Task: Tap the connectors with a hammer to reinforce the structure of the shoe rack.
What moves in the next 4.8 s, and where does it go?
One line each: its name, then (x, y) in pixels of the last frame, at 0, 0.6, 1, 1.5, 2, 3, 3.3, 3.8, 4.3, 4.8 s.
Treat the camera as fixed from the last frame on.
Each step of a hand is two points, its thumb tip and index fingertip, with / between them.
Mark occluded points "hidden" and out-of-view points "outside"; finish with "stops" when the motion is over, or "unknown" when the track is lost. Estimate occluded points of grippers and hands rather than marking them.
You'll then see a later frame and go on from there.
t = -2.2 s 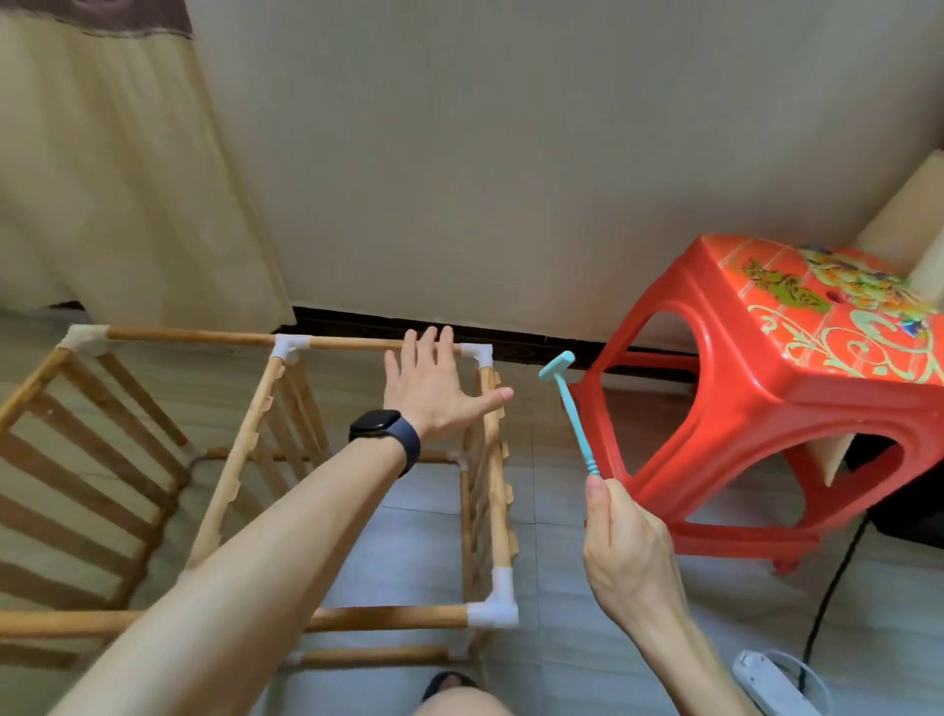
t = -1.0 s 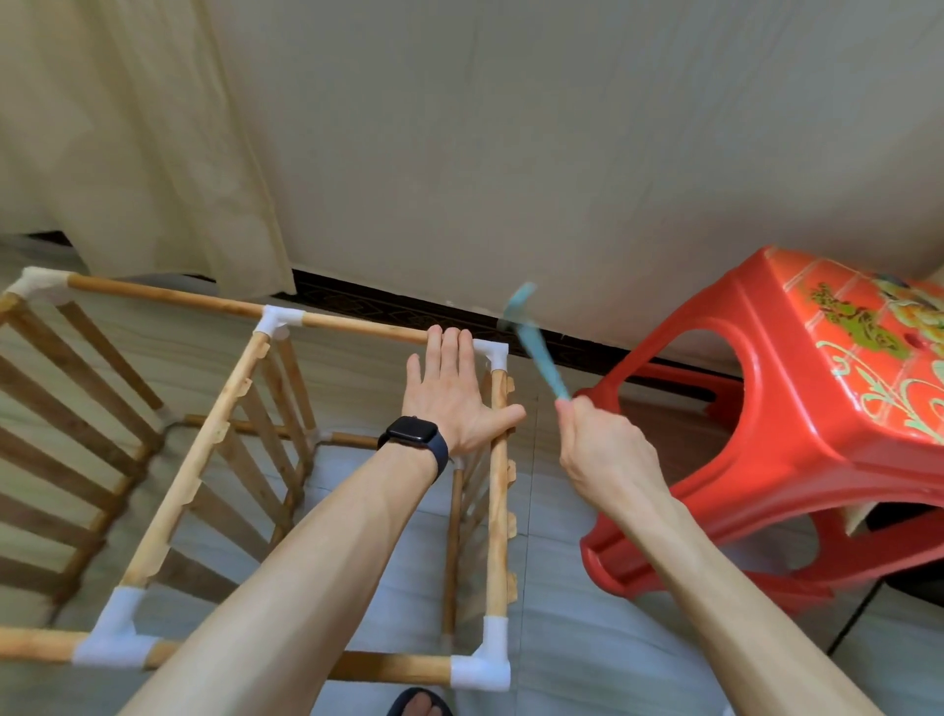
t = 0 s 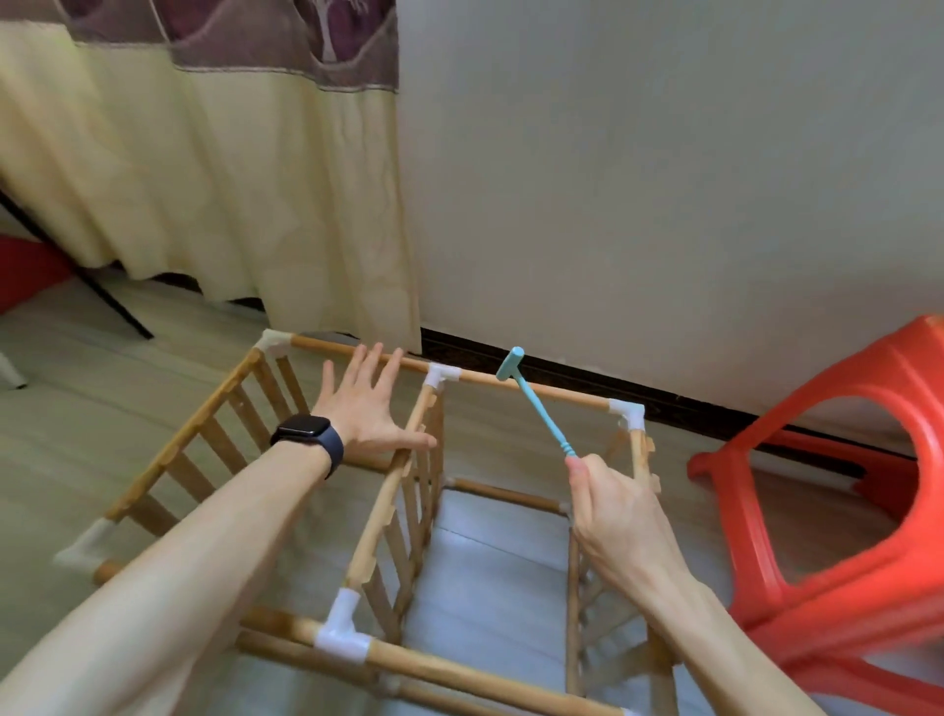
light blue plastic hammer: (544, 415) (468, 374) (452, 389) (447, 387) (543, 496) (352, 384) (338, 390) (300, 359) (291, 380) (412, 441)
wooden shoe rack with white connectors: (401, 531) (401, 531) (401, 531) (401, 531) (447, 515) (460, 570) (488, 551) (486, 547) (486, 542) (483, 535)
left hand: (436, 438)/(400, 345) (426, 409)/(409, 348) (426, 408)/(406, 354) (425, 408)/(406, 356) (457, 407)/(416, 360) (320, 452)/(293, 381) (287, 472)/(295, 418) (292, 472)/(300, 432) (292, 467)/(299, 427) (295, 450)/(286, 411)
right hand: (574, 459)/(577, 496) (494, 406)/(506, 443) (472, 408)/(483, 436) (466, 413)/(479, 447) (567, 544)/(575, 580) (379, 423)/(391, 464) (363, 421)/(378, 465) (322, 416)/(339, 455) (314, 426)/(335, 463) (434, 485)/(440, 527)

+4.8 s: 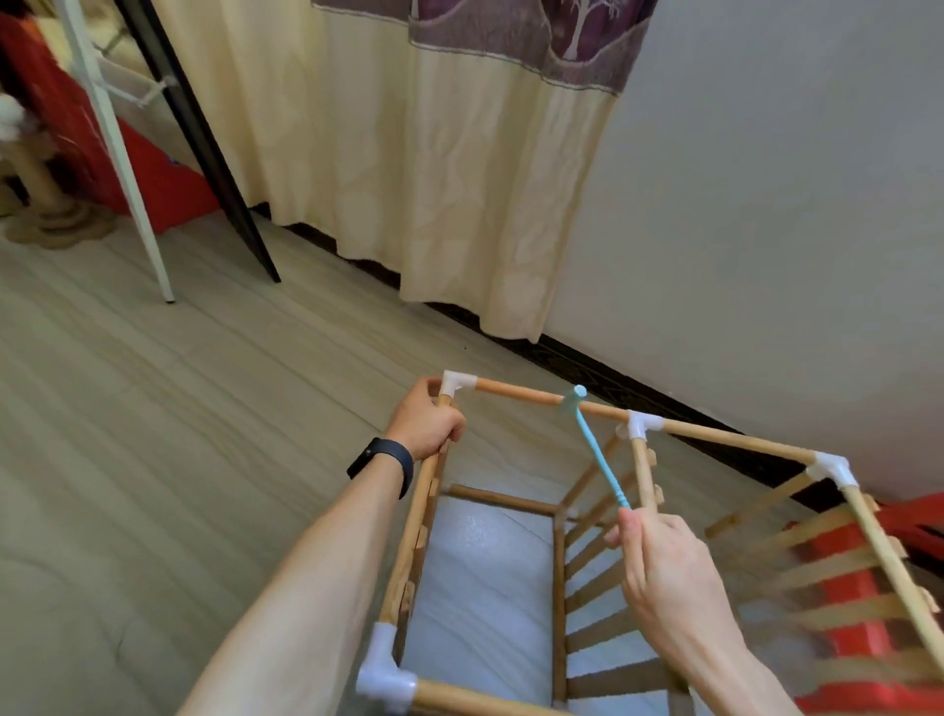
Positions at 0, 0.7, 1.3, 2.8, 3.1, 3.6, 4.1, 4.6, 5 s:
light blue plastic hammer: (600, 458) (603, 441) (586, 468) (497, 565) (711, 530) (775, 470) (718, 566) (685, 551) (667, 479)
wooden shoe rack with white connectors: (612, 561) (637, 561) (636, 573) (637, 535) (641, 549) (688, 574) (669, 529) (653, 495) (623, 506)
left hand: (457, 428)/(448, 388) (466, 542)/(431, 520) (429, 579)/(457, 539) (435, 542)/(453, 508) (435, 540)/(445, 523) (449, 507)/(459, 478) (463, 415)/(468, 408) (503, 389)/(437, 354) (434, 454)/(416, 436)
right hand: (628, 510)/(611, 549) (628, 491)/(612, 519) (629, 509)/(617, 553) (557, 589)/(582, 618) (750, 607)/(710, 639) (806, 526)/(769, 570) (739, 642)/(694, 625) (706, 611)/(684, 634) (682, 532)/(662, 562)

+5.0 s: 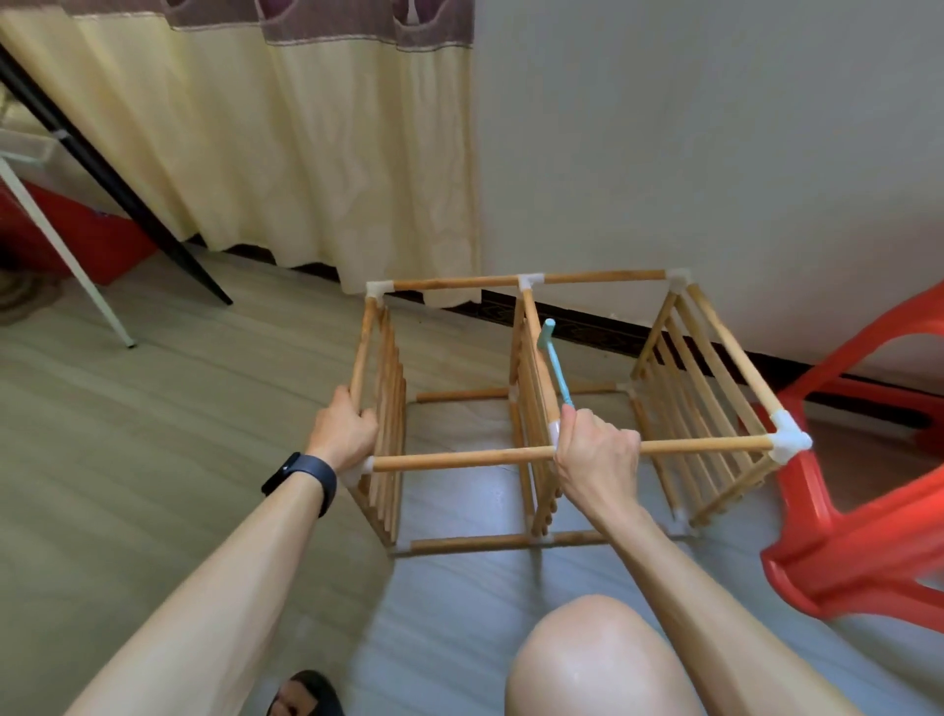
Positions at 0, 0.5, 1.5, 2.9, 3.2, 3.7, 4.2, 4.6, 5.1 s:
light blue plastic hammer: (558, 371) (617, 374) (600, 475) (795, 509) (800, 493) (785, 479) (776, 495) (821, 457) (737, 400)
wooden shoe rack with white connectors: (534, 406) (532, 408) (444, 451) stops
left hand: (369, 408)/(354, 399) (535, 493)/(543, 403) (528, 449)/(559, 382) (654, 474)/(708, 385) (703, 451)/(728, 383) (698, 452)/(717, 392) (700, 452)/(712, 395) (702, 543)/(710, 471) (667, 390)/(592, 317)
right hand: (574, 409)/(571, 441) (642, 420)/(612, 464) (652, 515)/(662, 549) (837, 577)/(823, 626) (848, 566)/(838, 609) (821, 535)/(825, 572) (813, 547)/(799, 578) (842, 526)/(819, 562) (759, 454)/(752, 500)

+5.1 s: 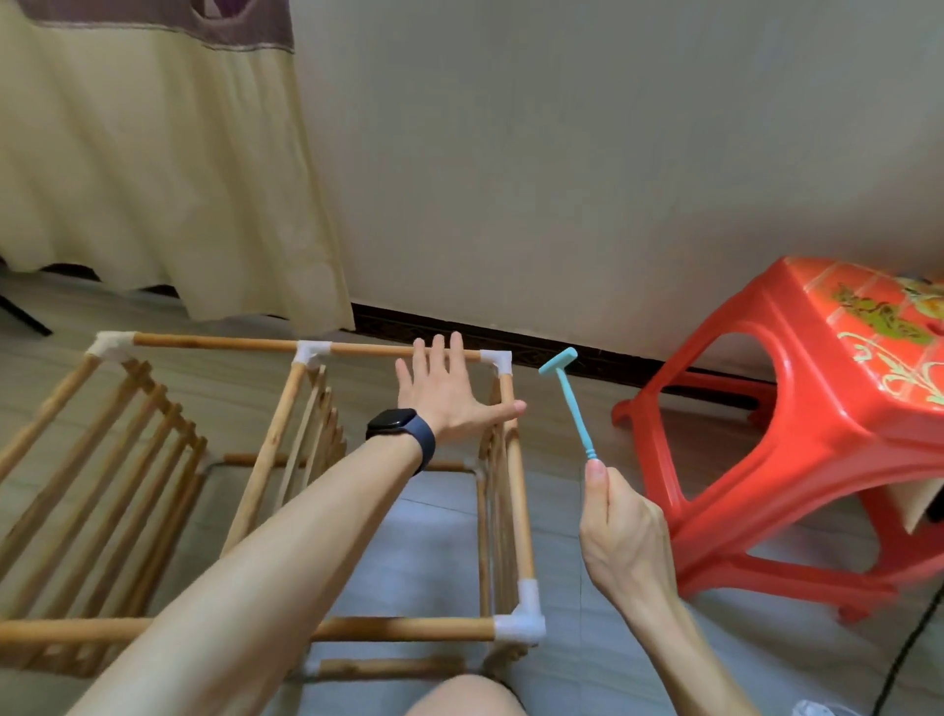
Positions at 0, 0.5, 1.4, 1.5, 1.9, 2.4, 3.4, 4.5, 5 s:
light blue plastic hammer: (575, 412) (547, 371) (543, 374) (555, 355) (466, 364) (347, 356) (326, 364) (538, 363) (368, 379)
wooden shoe rack with white connectors: (288, 495) (288, 495) (288, 495) (288, 495) (288, 495) (288, 495) (288, 495) (422, 497) (426, 507)
left hand: (521, 404)/(452, 332) (520, 398)/(461, 341) (518, 399)/(462, 344) (524, 400)/(467, 344) (377, 382)/(337, 312) (314, 396)/(281, 326) (309, 394)/(269, 331) (407, 384)/(345, 345) (277, 436)/(248, 375)
right hand: (596, 464)/(593, 511) (573, 396)/(585, 433) (562, 400)/(572, 428) (574, 390)/(580, 422) (487, 405)/(491, 440) (372, 383)/(386, 417) (344, 374)/(359, 407) (561, 395)/(552, 433) (404, 414)/(396, 449)

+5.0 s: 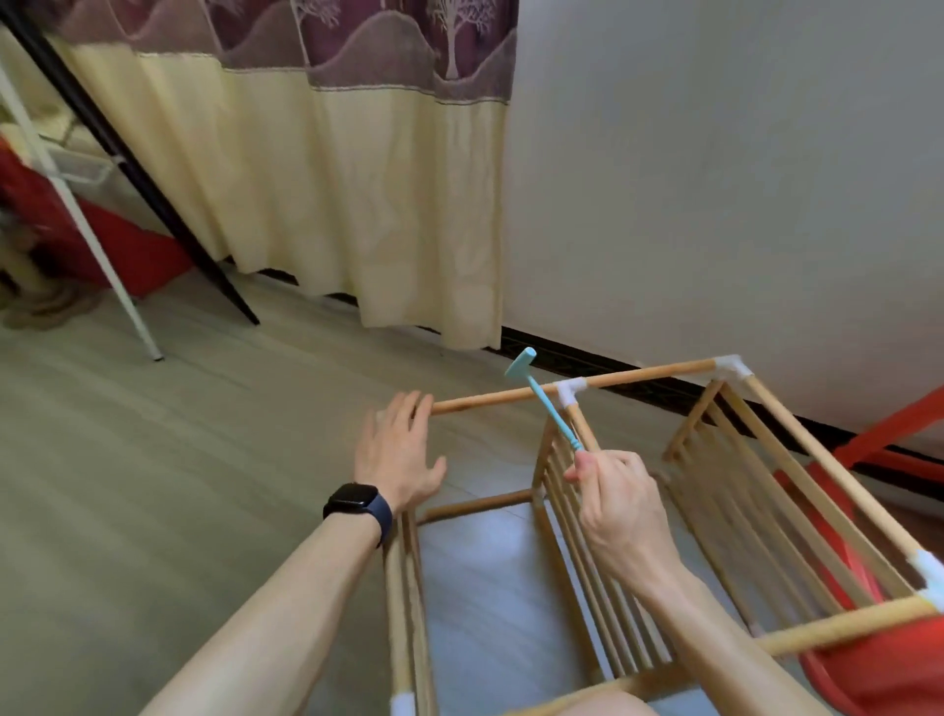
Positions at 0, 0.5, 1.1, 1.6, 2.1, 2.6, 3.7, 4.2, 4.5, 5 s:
light blue plastic hammer: (552, 410) (493, 403) (412, 394) (407, 439) (669, 490) (626, 478) (802, 419) (741, 421) (755, 425) (591, 516)
wooden shoe rack with white connectors: (590, 546) (591, 532) (594, 523) (596, 529) (572, 515) (558, 505) (533, 493) (533, 438) (533, 454) (524, 443)
left hand: (448, 448)/(428, 388) (399, 464)/(397, 435) (397, 461)/(398, 443) (395, 462)/(398, 444) (396, 406)/(358, 367) (602, 608)/(606, 561) (576, 353)/(553, 333) (528, 448)/(520, 396) (579, 488)/(541, 412) (498, 505)/(538, 425)
right hand: (591, 452)/(569, 483) (527, 435)/(512, 474) (434, 433)/(457, 463) (432, 445)/(459, 472) (702, 542)/(685, 583) (661, 560)/(659, 563) (824, 485)/(795, 496) (755, 463)/(739, 480) (780, 470)/(754, 491) (636, 578)/(651, 612)

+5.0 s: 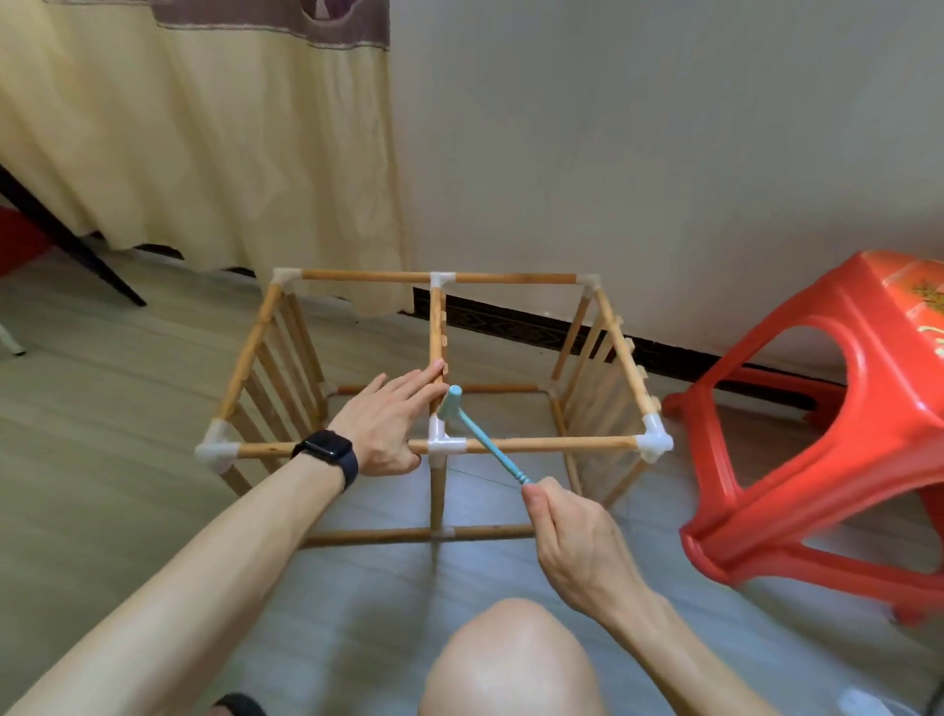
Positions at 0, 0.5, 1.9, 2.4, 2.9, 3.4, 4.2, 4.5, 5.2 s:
light blue plastic hammer: (491, 446) (527, 416) (693, 476) (675, 467) (677, 473) (671, 447) (614, 367) (669, 297) (624, 352)
left hand: (415, 454)/(449, 375) (424, 453)/(452, 376) (612, 455)/(632, 382) (611, 450)/(627, 386) (610, 454)/(623, 388) (617, 541)/(608, 473) (585, 387)/(534, 331) (579, 387)/(535, 339) (579, 390)/(533, 340)
right hand: (529, 491)/(546, 521) (541, 480)/(548, 514) (720, 538)/(720, 576) (702, 510)/(707, 544) (697, 517)/(699, 550) (687, 505)/(679, 540) (634, 402)/(638, 433) (679, 352)/(677, 384) (640, 386)/(643, 417)

